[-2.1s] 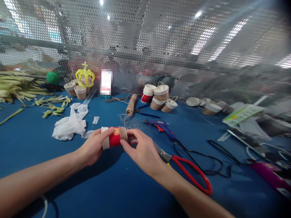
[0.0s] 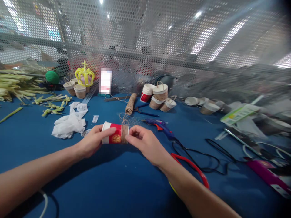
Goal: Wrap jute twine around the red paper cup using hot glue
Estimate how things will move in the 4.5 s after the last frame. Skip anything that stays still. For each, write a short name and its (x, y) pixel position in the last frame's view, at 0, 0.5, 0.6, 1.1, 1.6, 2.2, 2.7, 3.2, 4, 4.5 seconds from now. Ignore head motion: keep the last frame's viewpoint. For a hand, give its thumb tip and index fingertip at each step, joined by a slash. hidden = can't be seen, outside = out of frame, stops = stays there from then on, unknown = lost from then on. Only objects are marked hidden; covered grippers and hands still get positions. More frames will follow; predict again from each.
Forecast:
red paper cup partly wrapped in twine: (115, 134) (117, 144) (118, 147) (118, 153) (117, 154) (114, 141) (116, 142) (115, 139) stops
blue hot glue gun: (161, 126) (161, 126) (161, 126) (161, 126) (161, 126) (160, 124) (162, 130) (150, 143) (150, 147) (150, 149)
jute twine strand: (125, 124) (123, 129) (120, 130) (119, 129) (126, 126) (120, 124) stops
left hand: (117, 129)/(119, 131) (121, 136)/(120, 142) (122, 137)/(119, 147) (124, 142)/(112, 152) (120, 139)/(112, 150) (118, 132)/(109, 142) (118, 135)/(106, 145) (117, 132)/(114, 144) (117, 131)/(115, 142) (118, 131)/(119, 142)
right hand: (125, 136)/(129, 139) (129, 126)/(120, 128) (127, 128)/(117, 129) (123, 134)/(116, 132) (134, 127)/(129, 126) (162, 129)/(161, 127) (152, 140)/(150, 143) (145, 147)/(144, 150) (145, 151)/(146, 156) (144, 151)/(144, 157)

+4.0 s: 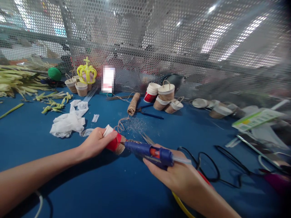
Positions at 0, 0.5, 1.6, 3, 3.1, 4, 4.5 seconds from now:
blue hot glue gun: (152, 153) (152, 155) (152, 157) (155, 153) (155, 154) (153, 156) (154, 148)
left hand: (117, 132)/(115, 144) (118, 132)/(118, 145) (118, 133)/(119, 146) (117, 137)/(113, 150) (117, 137)/(114, 150) (118, 136)/(117, 150) (117, 139)/(106, 152)

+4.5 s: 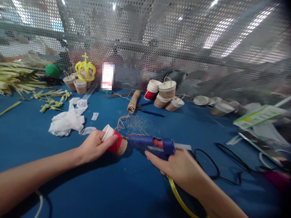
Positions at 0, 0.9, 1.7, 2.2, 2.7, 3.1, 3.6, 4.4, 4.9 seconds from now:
blue hot glue gun: (155, 146) (155, 146) (157, 150) (161, 146) (157, 152) (157, 151) (161, 147) (159, 151) (177, 121)
left hand: (117, 137)/(106, 150) (115, 137)/(105, 149) (116, 136)/(109, 148) (115, 142)/(103, 153) (115, 132)/(114, 143) (115, 133)/(112, 147) (114, 142)/(102, 154) (114, 134)/(104, 147) (113, 139)/(100, 151)
right hand: (148, 153)/(148, 158) (146, 153)/(154, 163) (150, 160)/(148, 162) (150, 154)/(162, 167) (149, 153)/(143, 157) (152, 155)/(146, 159) (151, 155)/(155, 166) (149, 153)/(151, 162) (166, 126)/(165, 130)

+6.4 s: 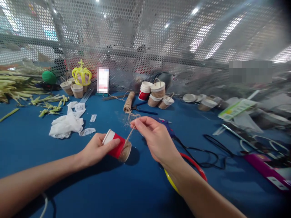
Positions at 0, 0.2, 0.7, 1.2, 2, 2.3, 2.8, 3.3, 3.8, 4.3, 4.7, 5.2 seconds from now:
red paper cup partly wrapped in twine: (117, 146) (117, 147) (117, 148) (117, 149) (116, 150) (116, 149) (116, 147) (112, 133) (113, 134) (116, 136) (115, 139) (118, 147)
jute twine strand: (131, 130) (132, 131) (132, 131) (130, 132) (126, 133) (125, 132) (125, 129) (123, 120) (123, 120) (123, 120) (124, 124) (121, 131)
left hand: (119, 140)/(115, 150) (121, 141)/(117, 150) (120, 141)/(115, 150) (120, 145)/(109, 157) (117, 147)/(105, 160) (116, 147)/(104, 160) (116, 141)/(110, 154) (114, 127)/(119, 132) (113, 129)/(119, 134) (117, 141)/(122, 143) (118, 132)/(122, 136) (122, 142)/(119, 149)
right hand: (134, 120)/(133, 124) (134, 121)/(133, 124) (134, 121)/(132, 125) (131, 123)/(130, 128) (124, 130)/(124, 137) (122, 133)/(123, 139) (123, 132)/(122, 138) (120, 135)/(122, 135) (121, 137)/(123, 137) (128, 125)/(129, 134) (127, 137)/(132, 144) (128, 127)/(118, 130)

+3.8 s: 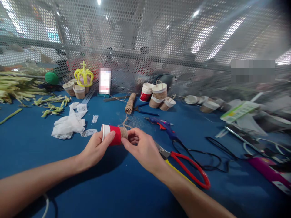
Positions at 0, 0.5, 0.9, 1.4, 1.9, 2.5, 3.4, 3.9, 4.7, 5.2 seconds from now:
red paper cup partly wrapped in twine: (115, 135) (118, 137) (117, 141) (120, 149) (116, 147) (114, 140) stops
blue hot glue gun: (164, 125) (164, 125) (164, 125) (164, 125) (164, 121) (164, 118) (149, 148) (147, 152) (149, 149) (150, 145)
jute twine strand: (126, 122) (125, 122) (126, 125) (124, 133) (122, 126) (120, 122) stops
left hand: (115, 131)/(121, 135) (119, 143)/(124, 145) (121, 133)/(124, 137) (125, 144)/(121, 150) (121, 140)/(115, 150) (118, 133)/(114, 142) (117, 129)/(114, 140) (117, 130)/(117, 140) (117, 130)/(118, 140) (116, 131)/(114, 142)
right hand: (123, 139)/(125, 138) (131, 127)/(131, 135) (130, 138)/(134, 146) (130, 129)/(120, 132) (139, 120)/(137, 122) (165, 125)/(167, 123) (142, 153)/(145, 158) (143, 154)/(145, 159) (143, 153)/(146, 159) (144, 149)/(144, 154)

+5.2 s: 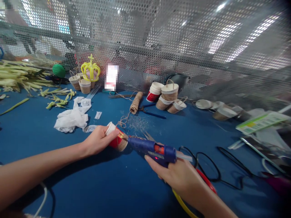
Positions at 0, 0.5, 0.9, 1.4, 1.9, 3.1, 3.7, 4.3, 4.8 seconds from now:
blue hot glue gun: (156, 151) (154, 147) (155, 148) (155, 150) (153, 154) (154, 143) (155, 150) (157, 148) (155, 143)
left hand: (119, 131)/(116, 141) (119, 131)/(111, 143) (118, 132)/(111, 143) (119, 132)/(112, 143) (119, 131)/(119, 141) (118, 134)/(108, 143) (119, 132)/(113, 143) (118, 133)/(112, 144) (119, 135)/(107, 144)
right hand: (148, 153)/(147, 159) (147, 153)/(145, 153) (147, 154)/(147, 159) (147, 154)/(144, 155) (146, 157)/(147, 164) (145, 148)/(153, 159) (146, 155)/(149, 162) (147, 155)/(153, 163) (145, 149)/(154, 161)

